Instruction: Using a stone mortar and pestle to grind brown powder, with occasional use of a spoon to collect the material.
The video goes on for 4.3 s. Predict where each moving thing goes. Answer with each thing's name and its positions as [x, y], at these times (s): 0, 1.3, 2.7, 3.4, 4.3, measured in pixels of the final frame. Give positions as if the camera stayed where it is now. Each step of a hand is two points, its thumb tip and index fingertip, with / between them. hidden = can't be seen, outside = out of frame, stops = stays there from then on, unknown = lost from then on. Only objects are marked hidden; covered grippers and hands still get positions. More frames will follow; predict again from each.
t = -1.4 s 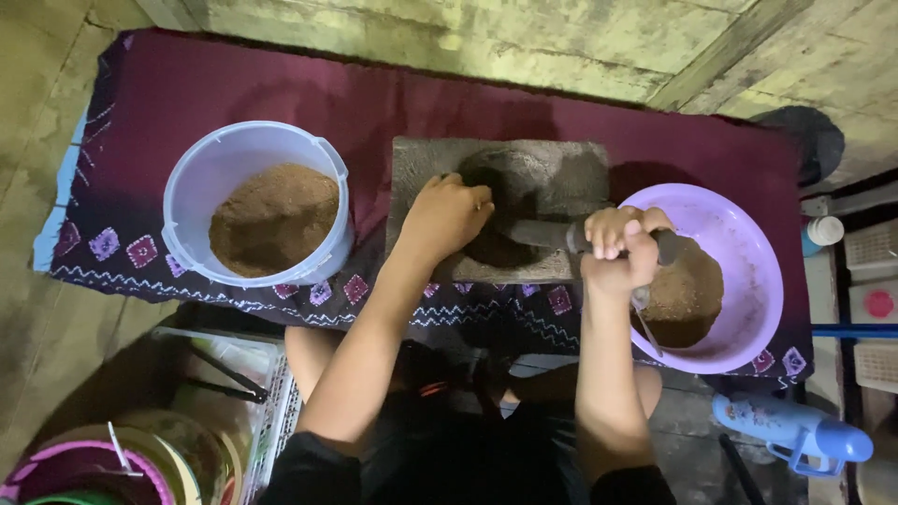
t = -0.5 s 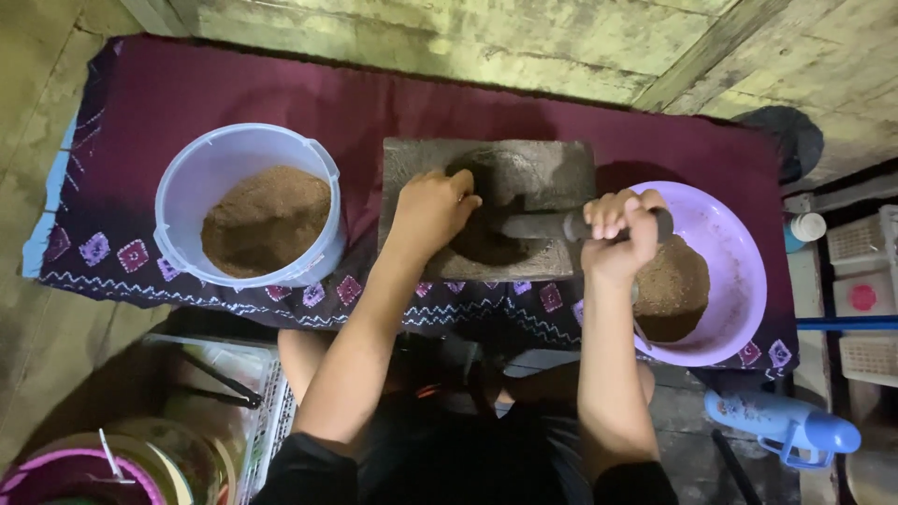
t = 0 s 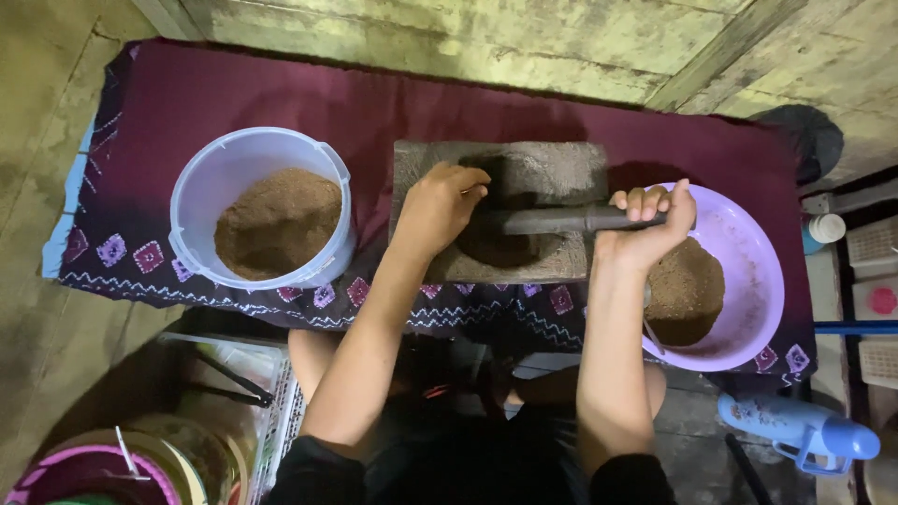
dark stone pestle: [575, 219] [589, 207] [604, 201] stops
left hand: [483, 192]/[486, 185] [469, 181]/[445, 198] [502, 212]/[516, 205] [505, 223]/[515, 220] [499, 216]/[497, 222]
right hand: [682, 185]/[664, 215] [729, 198]/[686, 209] [735, 212]/[692, 219] stops

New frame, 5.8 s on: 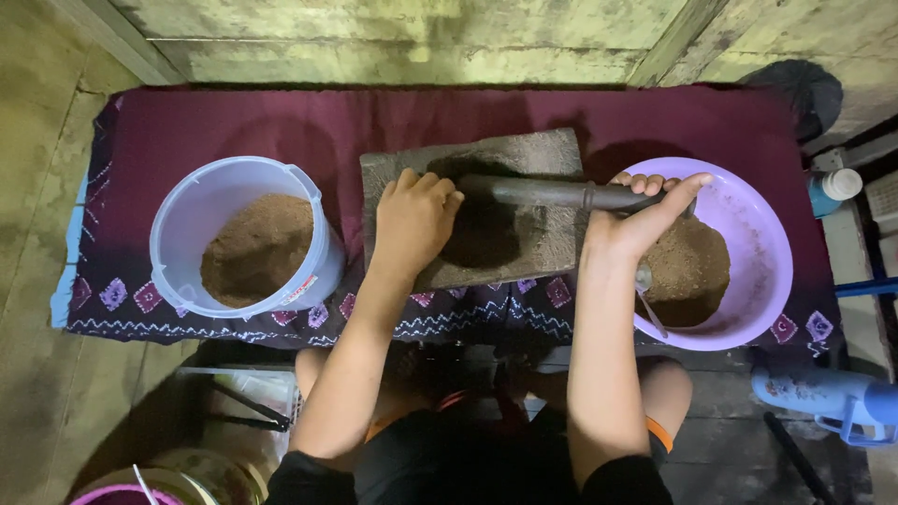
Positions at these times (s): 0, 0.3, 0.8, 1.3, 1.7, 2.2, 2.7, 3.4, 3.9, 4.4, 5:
dark stone pestle: [575, 194] [575, 194] [573, 192] [570, 193] [567, 197] [575, 228] [566, 237] [546, 244] [542, 245] [547, 240] [549, 242]
right hand: [707, 178]/[667, 190] [706, 178]/[668, 191] [705, 175]/[666, 188] [703, 174]/[665, 187] [704, 175]/[665, 197] [637, 221]/[635, 244] [608, 238]/[627, 248] [566, 240]/[578, 260] [552, 240]/[580, 253] [558, 232]/[582, 244] [569, 239]/[591, 243]

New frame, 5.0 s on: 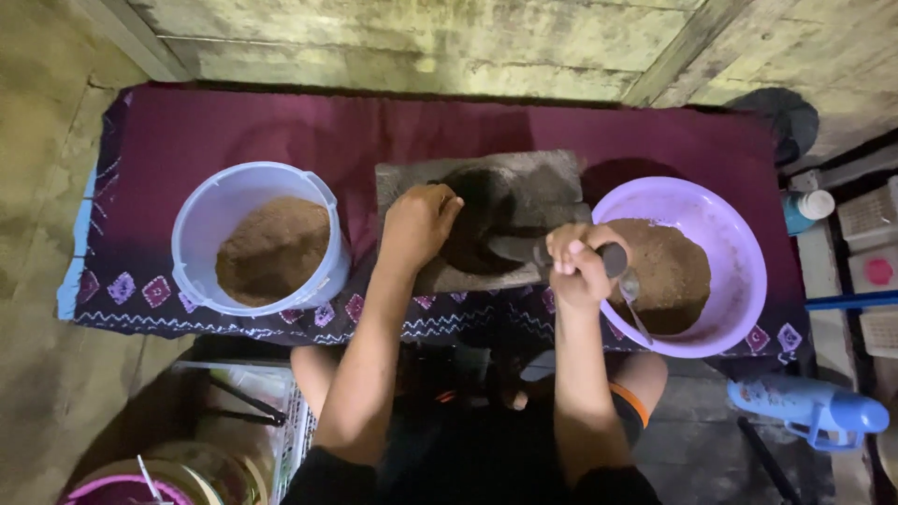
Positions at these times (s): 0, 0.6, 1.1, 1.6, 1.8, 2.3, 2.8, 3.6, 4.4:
dark stone pestle: [553, 252] [558, 258] [558, 257] [556, 256] [566, 255] [616, 246] [570, 251] [555, 241] [561, 254]
left hand: [457, 203]/[452, 205] [460, 192]/[450, 199] [463, 196]/[455, 196] [459, 195]/[453, 197] [462, 193]/[452, 200] [476, 220]/[473, 233] [460, 192]/[453, 198] [459, 196]/[451, 200] [459, 193]/[446, 205]
right hand: [571, 251]/[591, 255] [592, 259]/[601, 274] [579, 254]/[597, 259] [574, 249]/[593, 256] [594, 257]/[612, 265] [686, 250]/[691, 267] [604, 248]/[620, 258] [570, 227]/[584, 244] [582, 254]/[602, 260]

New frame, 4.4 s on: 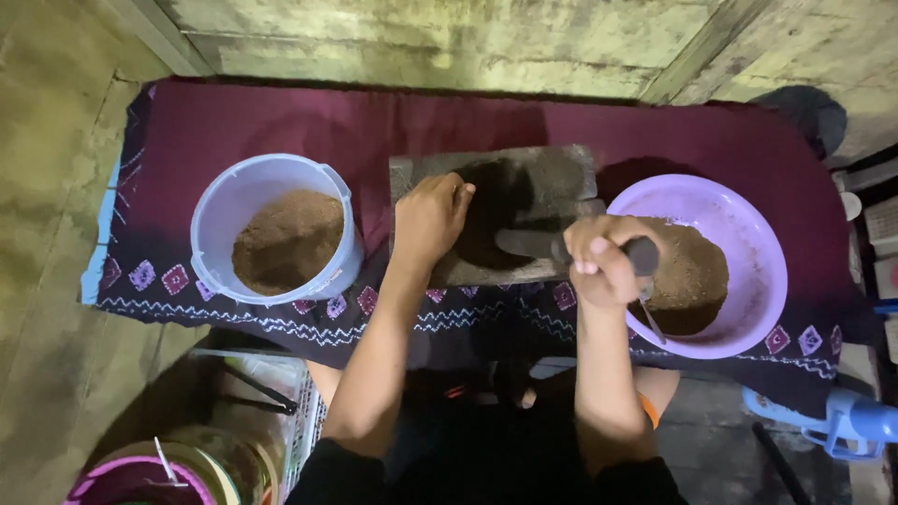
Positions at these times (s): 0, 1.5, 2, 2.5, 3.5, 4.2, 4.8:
dark stone pestle: [572, 248] [570, 230] [574, 227] [525, 224] [484, 212] [429, 211] [452, 235]
metal spoon: hidden hidden hidden hidden [556, 188] [541, 209] [553, 196]
left hand: [470, 186]/[457, 198] [467, 187]/[460, 194] [465, 187]/[459, 189] [471, 191]/[464, 187] [505, 213]/[495, 197] [452, 182]/[446, 203] [486, 219]/[474, 239]
right hand: [594, 249]/[614, 255] [597, 214]/[608, 223] [602, 210]/[628, 214] [491, 213]/[506, 203] [537, 207]/[536, 175] [540, 215]/[540, 209] [554, 198]/[554, 199]

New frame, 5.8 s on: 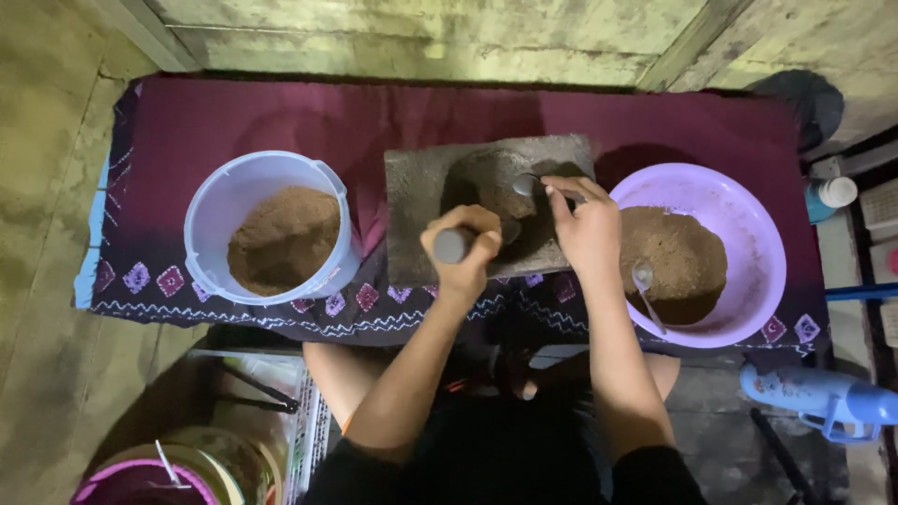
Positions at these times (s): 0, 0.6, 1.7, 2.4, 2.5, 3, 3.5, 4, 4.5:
dark stone pestle: [474, 238] [445, 215] [452, 234] [450, 237] [447, 240] [444, 244] [442, 246] [448, 238] [456, 237]
metal spoon: [542, 188] [538, 198] [525, 192] [524, 179] [522, 176] [521, 183] [513, 204] [523, 175] [521, 185]
left hand: [506, 230]/[497, 240] [477, 197]/[471, 216] [475, 204]/[473, 234] [478, 211]/[471, 239] [476, 211]/[470, 243] [468, 224]/[466, 246] [457, 226]/[458, 244] [462, 211]/[460, 236] [467, 208]/[467, 234]
right hand: [550, 193]/[541, 185] [540, 197]/[529, 193] [528, 197]/[521, 189] [537, 186]/[524, 179] [535, 189]/[527, 178] [527, 191]/[521, 185] [519, 208]/[515, 205] [536, 186]/[522, 180] [524, 193]/[523, 189]

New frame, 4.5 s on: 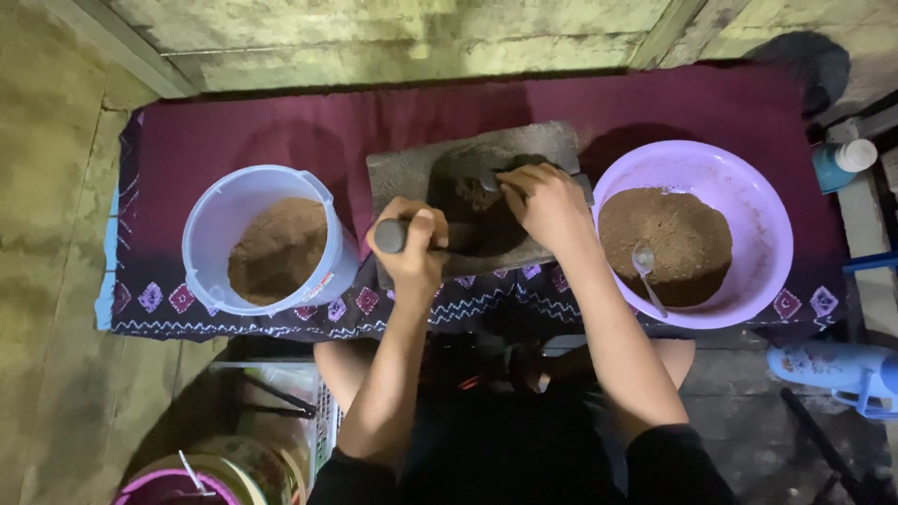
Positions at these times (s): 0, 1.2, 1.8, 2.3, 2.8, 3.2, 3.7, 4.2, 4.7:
metal spoon: [498, 178] [502, 170] [497, 174] [497, 188] [495, 162] [490, 183] [495, 168] [489, 207] [491, 207]
left hand: [432, 206]/[435, 232] [451, 208]/[448, 235] [470, 219]/[459, 244] [466, 207]/[460, 231] [470, 208]/[464, 232] [449, 212]/[448, 232] [457, 215]/[451, 236] [451, 220]/[442, 248] [431, 217]/[427, 244]
right hand: [502, 186]/[501, 182] [510, 180]/[500, 173] [508, 187]/[496, 180] [503, 194]/[498, 194] [509, 177]/[494, 172] [500, 186]/[490, 180] [505, 178]/[497, 173] [492, 199]/[494, 201] [495, 208]/[492, 213]

